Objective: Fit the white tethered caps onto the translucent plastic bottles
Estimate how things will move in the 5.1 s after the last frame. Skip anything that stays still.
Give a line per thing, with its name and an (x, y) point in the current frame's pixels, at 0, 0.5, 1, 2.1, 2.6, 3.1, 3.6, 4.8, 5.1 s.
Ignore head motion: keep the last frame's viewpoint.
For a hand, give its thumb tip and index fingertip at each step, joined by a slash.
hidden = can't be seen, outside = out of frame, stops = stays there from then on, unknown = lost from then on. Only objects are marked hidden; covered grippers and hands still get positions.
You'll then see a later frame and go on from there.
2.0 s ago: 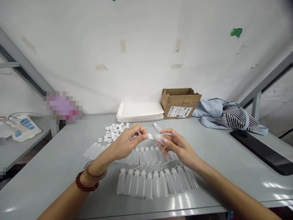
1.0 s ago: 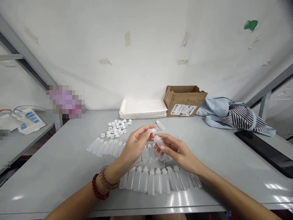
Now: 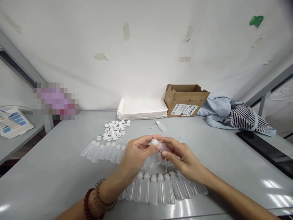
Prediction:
translucent plastic bottle: (162, 149) (165, 151) (164, 151) (164, 151) (163, 151) (166, 152) (164, 155) (163, 151) (165, 147)
white bottle cap: (155, 143) (158, 146) (159, 145) (159, 145) (158, 146) (160, 149) (160, 151) (157, 151) (158, 146)
left hand: (162, 145)/(163, 137) (163, 148)/(164, 148) (163, 145)/(170, 142) (162, 149)/(162, 140) (159, 145)/(157, 144) (158, 145)/(152, 155) (157, 147)/(154, 158) (159, 150)/(156, 157) (156, 147)/(156, 149)
right hand: (163, 152)/(156, 141) (166, 157)/(162, 138) (165, 152)/(162, 132) (164, 153)/(160, 134) (163, 154)/(160, 134) (164, 157)/(160, 138) (164, 157)/(162, 154) (164, 152)/(165, 156) (163, 147)/(166, 149)

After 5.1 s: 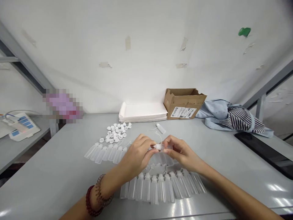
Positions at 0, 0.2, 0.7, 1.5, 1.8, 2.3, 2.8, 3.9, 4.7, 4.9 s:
translucent plastic bottle: (164, 147) (169, 134) (161, 129) stops
white bottle cap: (158, 147) (164, 131) (157, 125) stops
translucent plastic bottle: hidden (179, 155) (179, 155) (179, 155) (179, 155) (179, 155) (180, 154) (161, 145) (163, 148) (164, 148)
white bottle cap: hidden hidden hidden hidden (131, 128) (136, 130) (136, 130) (154, 144) (155, 148) (157, 147)
left hand: (156, 148)/(157, 149) (144, 136)/(147, 138) (127, 126)/(129, 127) (129, 131)/(133, 131) (132, 130)/(133, 127) (138, 130)/(135, 130) (138, 131)/(136, 131) (157, 146)/(156, 144) (159, 151)/(158, 150) (159, 151)/(161, 147)
right hand: (163, 148)/(166, 150) (168, 137)/(168, 138) (163, 129)/(159, 125) (171, 130)/(169, 132) (174, 137)/(172, 138) (179, 150)/(178, 148) (179, 151)/(177, 150) (165, 147)/(157, 140) (166, 151)/(159, 148) (164, 147)/(161, 144)

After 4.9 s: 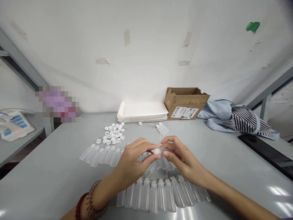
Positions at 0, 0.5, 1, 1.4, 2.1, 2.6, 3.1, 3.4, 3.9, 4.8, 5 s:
translucent plastic bottle: (165, 152) (164, 152) (163, 149) (164, 151) (164, 155) (164, 153) (165, 154) (163, 150) (169, 136) (162, 131) (155, 133)
white bottle cap: (157, 151) (156, 150) (157, 148) (157, 151) (159, 153) (158, 152) (158, 154) (156, 148) (163, 133) (155, 129) (150, 130)
left hand: (159, 155)/(161, 151) (158, 151)/(160, 153) (158, 152)/(157, 145) (157, 152)/(159, 150) (157, 151)/(155, 162) (157, 150)/(152, 162) (158, 156)/(157, 160) (153, 151)/(156, 150) (138, 125)/(141, 126) unknown
right hand: (165, 151)/(161, 147) (164, 151)/(157, 143) (164, 151)/(154, 147) (164, 153)/(155, 147) (165, 158)/(160, 159) (165, 155)/(162, 157) (164, 154)/(163, 158) (164, 153)/(161, 149) (170, 139)/(169, 138) (160, 132)/(162, 132) (151, 133)/(152, 131)

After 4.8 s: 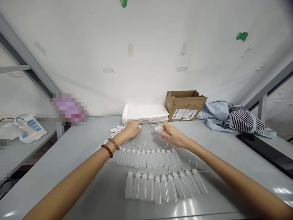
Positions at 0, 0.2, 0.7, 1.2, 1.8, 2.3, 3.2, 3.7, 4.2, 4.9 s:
translucent plastic bottle: (163, 131) (157, 134) stops
translucent plastic bottle: (176, 157) (176, 157) (176, 157) (176, 157) (177, 156) (163, 139) (148, 134) (149, 132) (149, 134) (151, 140)
white bottle cap: hidden (139, 128) (145, 133) (141, 135) (137, 132) (142, 135) (141, 138) (141, 136) (142, 137) (145, 141)
right hand: (162, 133)/(164, 133) (154, 133)/(154, 132) (157, 133)/(157, 130) (180, 164)/(171, 150) (180, 163)/(170, 148) (165, 148)/(158, 132) (152, 128)/(146, 133) (153, 125)/(148, 129) (158, 131)/(148, 132) (154, 141)/(148, 140)

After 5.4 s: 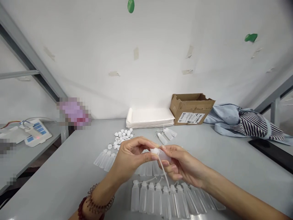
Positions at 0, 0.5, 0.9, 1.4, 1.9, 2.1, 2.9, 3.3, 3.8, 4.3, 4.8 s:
translucent plastic bottle: (164, 156) (163, 159) (162, 156) (158, 154) (161, 150) (160, 153) (163, 151) (160, 148) (156, 133) (166, 136) (166, 138)
white bottle cap: (155, 152) (155, 149) (154, 149) (152, 150) (155, 149) (154, 152) (156, 149) (152, 145) (153, 131) (161, 133) (162, 134)
left hand: (158, 156)/(154, 150) (156, 152)/(155, 141) (154, 147)/(154, 148) (153, 143)/(147, 161) (156, 149)/(156, 153) (152, 143)/(150, 160) (155, 150)/(157, 153) (146, 140)/(149, 140) (124, 132)/(127, 136) (130, 143)/(134, 143) (134, 142)/(134, 145)
right hand: (160, 146)/(162, 158) (161, 149)/(159, 157) (161, 148)/(158, 157) (162, 160)/(154, 151) (163, 150)/(158, 152) (162, 155)/(157, 152) (161, 150)/(158, 154) (157, 148)/(155, 147) (158, 134)/(159, 137) (169, 137)/(173, 142) (181, 162)/(178, 157)

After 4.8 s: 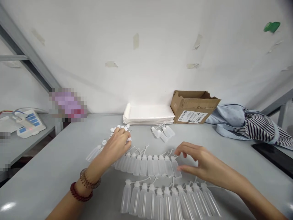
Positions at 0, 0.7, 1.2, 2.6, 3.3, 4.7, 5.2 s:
translucent plastic bottle: (176, 168) (176, 166) (173, 152) (146, 143) (141, 131) (145, 133) (145, 133)
white bottle cap: (129, 139) (132, 133) (146, 145) (136, 139) (133, 132) (137, 134) (136, 135)
left hand: (129, 138)/(130, 142) (133, 135)/(132, 134) (146, 146)/(144, 145) (138, 136)/(143, 140) (134, 128)/(134, 134) (137, 135)/(138, 139) (137, 130)/(133, 144)
right hand: (178, 163)/(175, 158) (181, 177)/(169, 157) (175, 160)/(167, 140) (153, 145)/(148, 139) (146, 128)/(139, 125) (144, 127)/(153, 140) (143, 131)/(146, 137)

